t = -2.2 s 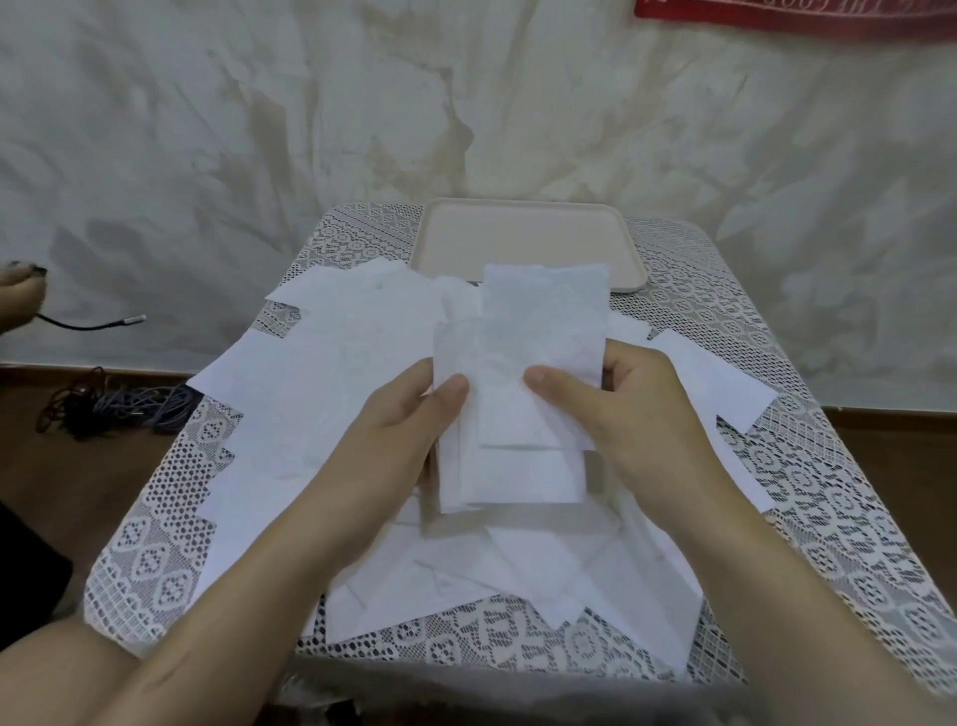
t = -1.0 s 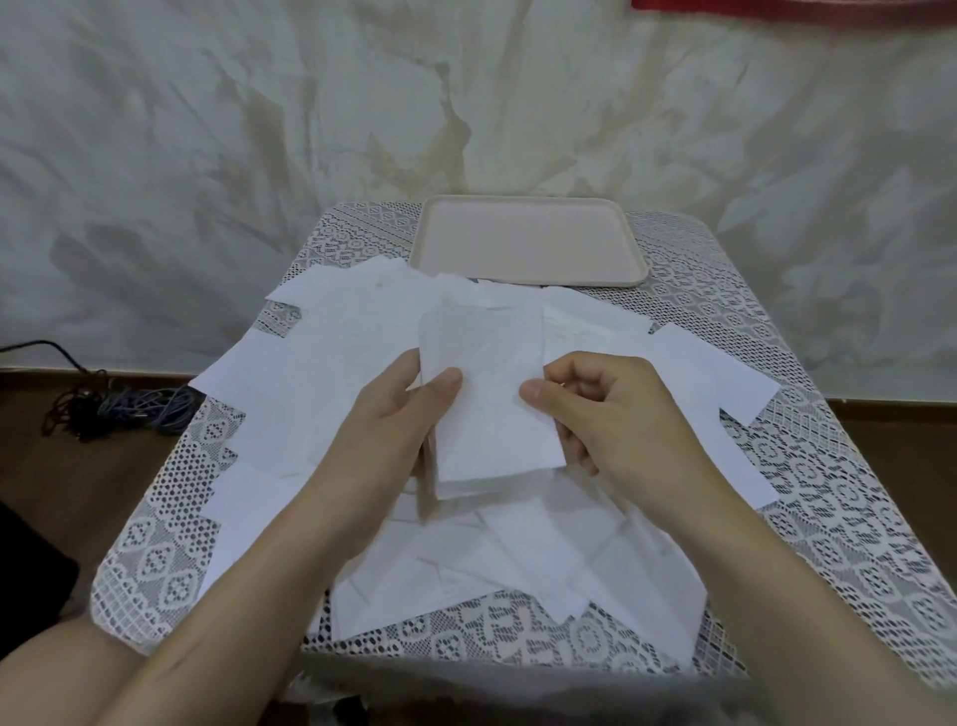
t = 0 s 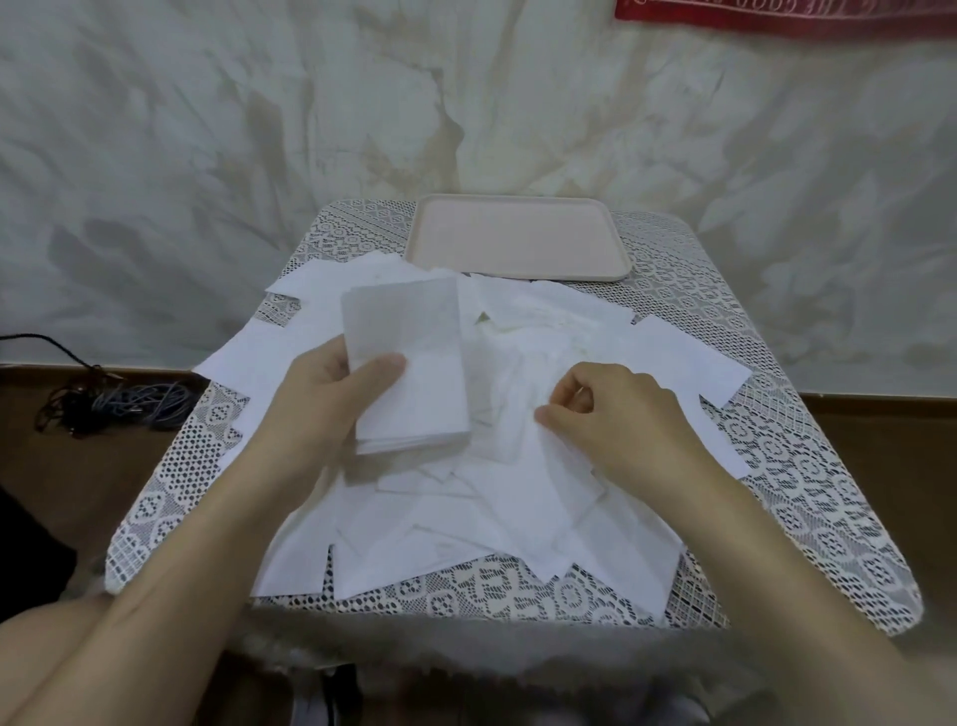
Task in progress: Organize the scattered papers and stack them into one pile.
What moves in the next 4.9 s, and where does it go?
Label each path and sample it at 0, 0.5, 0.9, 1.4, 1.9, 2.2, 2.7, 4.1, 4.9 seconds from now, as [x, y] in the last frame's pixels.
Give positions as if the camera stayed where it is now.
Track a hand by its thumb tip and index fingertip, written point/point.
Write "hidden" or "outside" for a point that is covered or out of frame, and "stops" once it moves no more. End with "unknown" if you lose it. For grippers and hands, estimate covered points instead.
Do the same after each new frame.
stack of white folded papers: [407, 364] [407, 375] [419, 375] [425, 369] [420, 368] [417, 369] [415, 374] [447, 382] [451, 387]
white folded paper sheet: [541, 416] [557, 413] [566, 403] [589, 382] [596, 370] [584, 381] [579, 384] [531, 374] [544, 393]
left hand: [393, 360]/[409, 356] [393, 367]/[411, 363] [415, 366]/[424, 357] [414, 358]/[429, 357] [409, 358]/[426, 358] [412, 361]/[424, 357] [399, 365]/[419, 359] [441, 370]/[457, 350] [445, 377]/[463, 352]
right hand: [539, 407]/[559, 417] [557, 387]/[585, 397] [577, 372]/[600, 392] [598, 344]/[624, 375] [603, 346]/[620, 361] [593, 360]/[620, 378] [575, 368]/[592, 377] [546, 356]/[525, 346] [546, 370]/[539, 356]

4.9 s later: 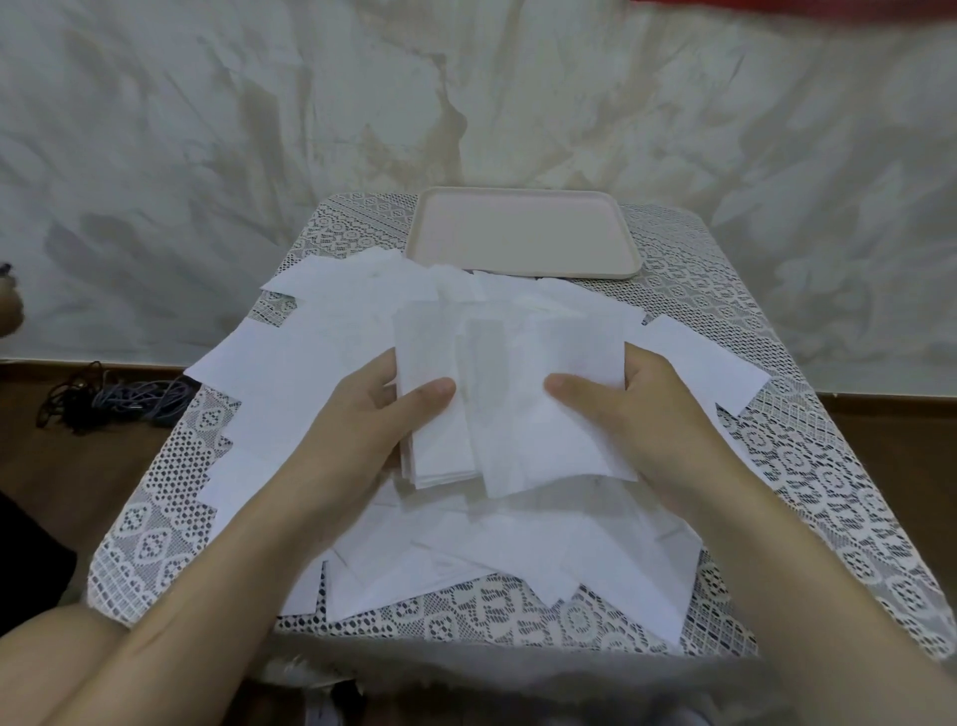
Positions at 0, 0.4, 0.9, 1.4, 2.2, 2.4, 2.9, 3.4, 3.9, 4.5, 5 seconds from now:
stack of white folded papers: [452, 395] [465, 399] [467, 399] [471, 393] [506, 395] [505, 392] [503, 396] [495, 412] [419, 363] [402, 366] [393, 364]
left hand: [445, 385]/[464, 357] [449, 387]/[468, 360] [442, 396]/[460, 367] [441, 389]/[458, 361] [449, 376]/[478, 368] [443, 376]/[470, 362] [457, 390]/[472, 360] [463, 404]/[478, 366] [399, 361]/[414, 353] [394, 352]/[402, 345] [383, 353]/[397, 345]
right hand: [553, 377]/[546, 361] [550, 376]/[534, 359] [559, 361]/[554, 378] [576, 355]/[564, 355] [540, 366]/[532, 363] [554, 359]/[549, 355] [539, 354]/[548, 374] [518, 362]/[536, 386] [534, 373]/[531, 382] [498, 360]/[511, 353] [483, 342]/[489, 338]

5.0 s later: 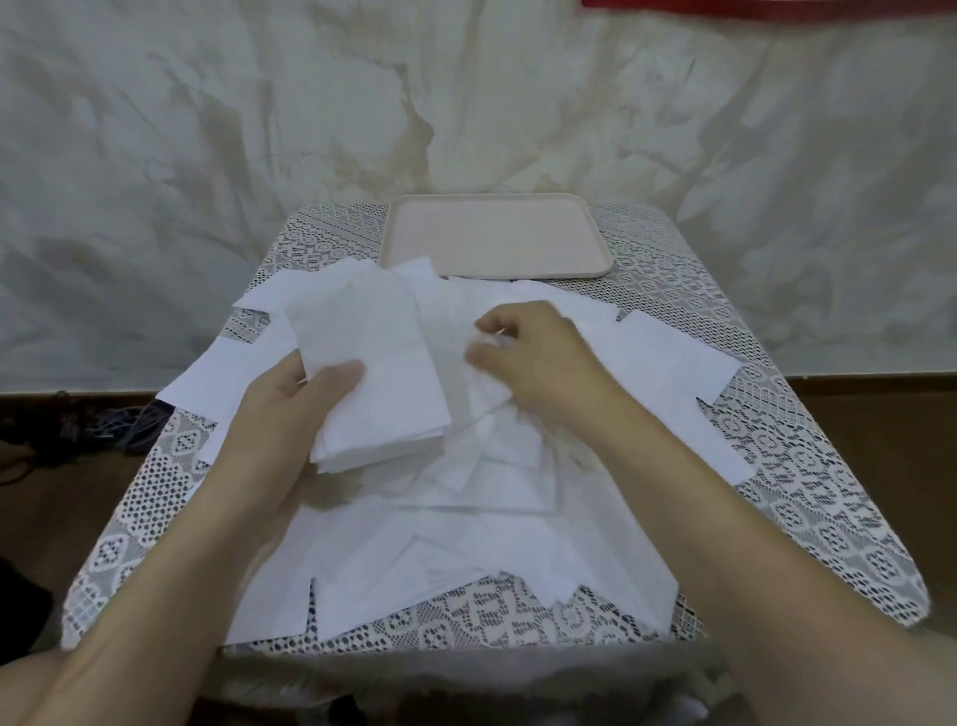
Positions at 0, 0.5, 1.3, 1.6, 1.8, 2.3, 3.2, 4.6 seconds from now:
stack of white folded papers: [371, 374] [407, 378] [406, 382] stops
white folded paper sheet: [464, 352] [530, 382] [554, 421] [547, 418] [545, 417] [592, 407] [584, 385] [582, 399]
left hand: [360, 364]/[374, 355] [389, 366]/[411, 361] [395, 369]/[408, 358] [393, 375]/[413, 365] [392, 378]/[413, 364] [394, 375]/[413, 365] [389, 378]/[406, 359] [396, 375]/[414, 364]
right hand: [461, 347]/[466, 342] [550, 352]/[574, 382] [584, 411]/[577, 398] [555, 384]/[559, 373] [538, 389]/[551, 380] [598, 367]/[607, 360] [580, 352]/[604, 369] [594, 395]/[599, 389]

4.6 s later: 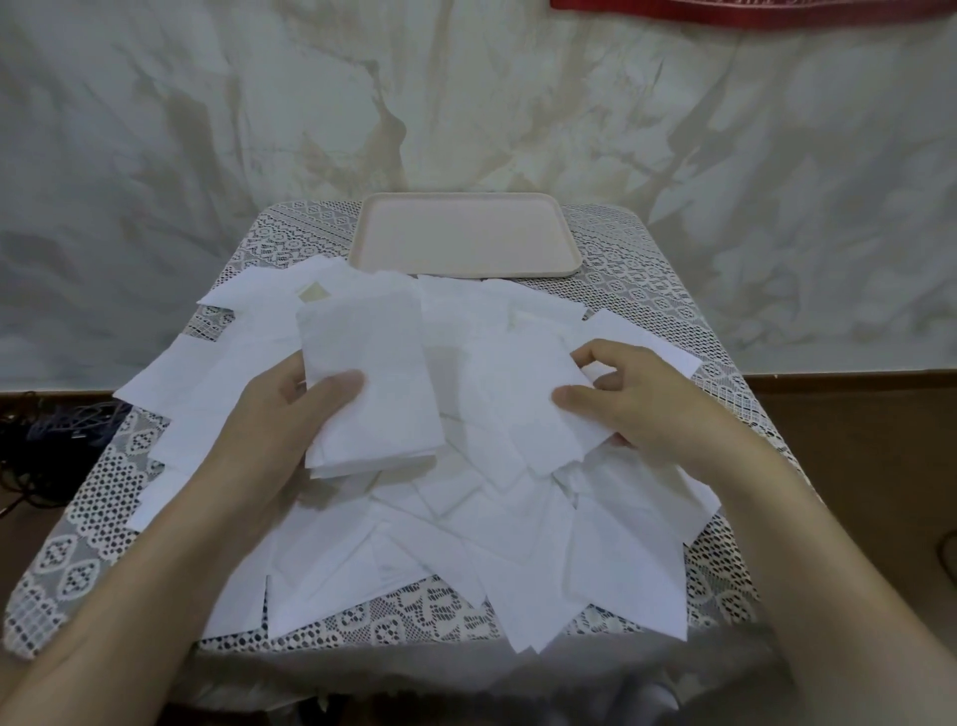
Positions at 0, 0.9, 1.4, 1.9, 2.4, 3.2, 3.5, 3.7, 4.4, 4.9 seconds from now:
stack of white folded papers: [371, 383] [367, 384] [369, 382] [355, 379] [357, 380] [406, 379] [422, 384] [423, 391] [424, 395] [416, 405]
white folded paper sheet: [541, 397] [531, 391] [537, 395] [506, 385] [535, 358] [468, 370] hidden hidden hidden hidden
left hand: [354, 373]/[374, 362] [350, 373]/[373, 366] [350, 374]/[370, 360] [336, 369]/[359, 357] [332, 362]/[347, 339] [362, 368]/[381, 345] [367, 361]/[393, 342] [371, 364]/[399, 349] [386, 372]/[413, 355] [389, 391]/[410, 367]
right hand: [553, 392]/[558, 387] [519, 373]/[541, 365] [539, 379]/[559, 389] [511, 381]/[528, 386] [536, 352]/[544, 366] [470, 352]/[462, 350] [467, 368]/[462, 367] [448, 376]/[453, 400] [437, 382]/[507, 406] [444, 390]/[453, 409]

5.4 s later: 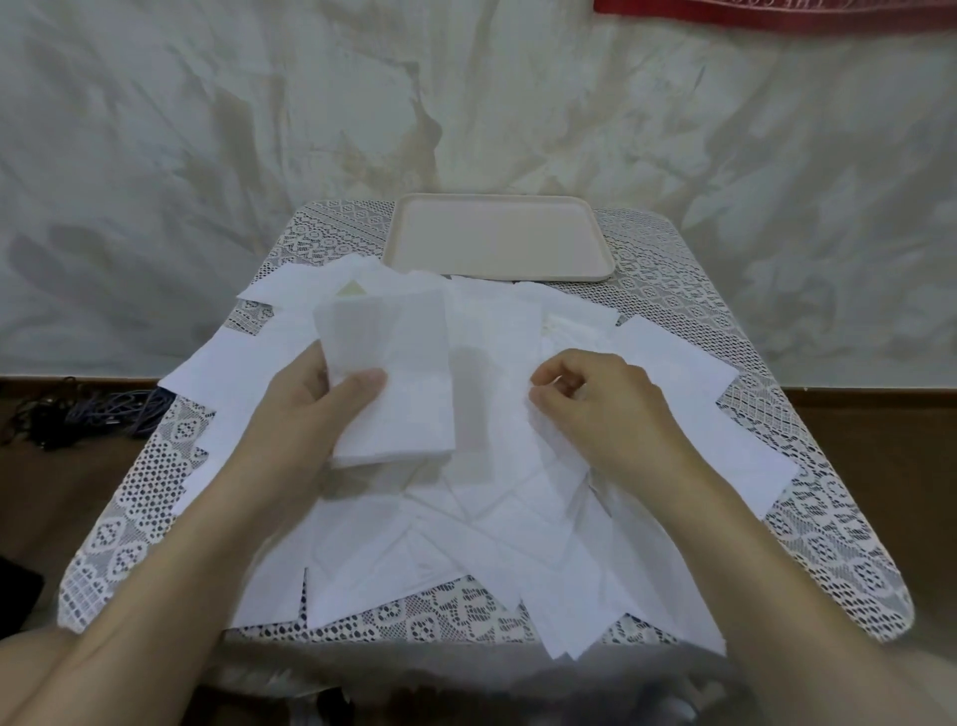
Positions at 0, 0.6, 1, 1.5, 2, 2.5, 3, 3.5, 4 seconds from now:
stack of white folded papers: [389, 379] [393, 379] [394, 380] [393, 382] [394, 381] [398, 381] [402, 383] [452, 390] [459, 395]
white folded paper sheet: hidden [499, 425] [549, 389] [538, 416] [555, 348] [532, 345] [573, 411] [528, 396] [521, 403]
left hand: [373, 372]/[385, 347] [375, 372]/[390, 346] [376, 372]/[392, 348] [377, 371]/[397, 349] [380, 376]/[395, 354] [380, 374]/[398, 353] [389, 369]/[406, 346] [412, 370]/[437, 349] [405, 365]/[437, 365]
right hand: [536, 387]/[535, 390] [491, 413]/[514, 420] [571, 372]/[569, 362] [534, 402]/[552, 405] [558, 337]/[566, 347] [537, 344]/[548, 357] [579, 395]/[581, 405] [534, 380]/[525, 386] [538, 378]/[526, 379]

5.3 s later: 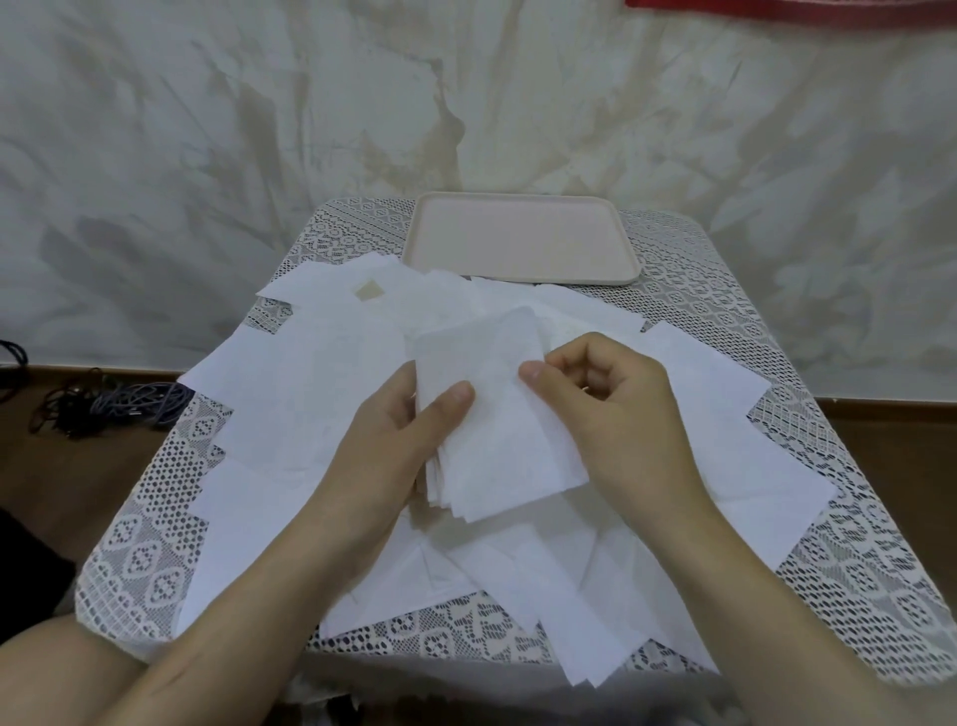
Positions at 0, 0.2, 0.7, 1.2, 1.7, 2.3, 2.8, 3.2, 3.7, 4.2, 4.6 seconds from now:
stack of white folded papers: [496, 415] [467, 383] [517, 346] [507, 367] [507, 323] [475, 436] [399, 388] [399, 396] [408, 405] [405, 412] [411, 403]
white folded paper sheet: hidden hidden hidden hidden hidden hidden [504, 364] [495, 364] [542, 392] [523, 439] [565, 398]
left hand: [470, 383]/[473, 363] [442, 369]/[452, 336] [470, 386]/[449, 317] [473, 372]/[462, 330] [465, 353]/[464, 327] [467, 367]/[463, 331] [420, 363]/[402, 338] [389, 375]/[403, 343] [392, 380]/[406, 352] [393, 386]/[408, 353] [400, 379]/[416, 349]
right hand: [522, 366]/[542, 382] [501, 378]/[534, 341] [564, 343]/[559, 307] [551, 371]/[554, 334] [541, 359]/[544, 337] [503, 374]/[491, 382] [543, 381]/[551, 392] [532, 369]/[542, 375] [584, 386]/[584, 390] [523, 466]/[579, 461] [584, 377]/[596, 386]

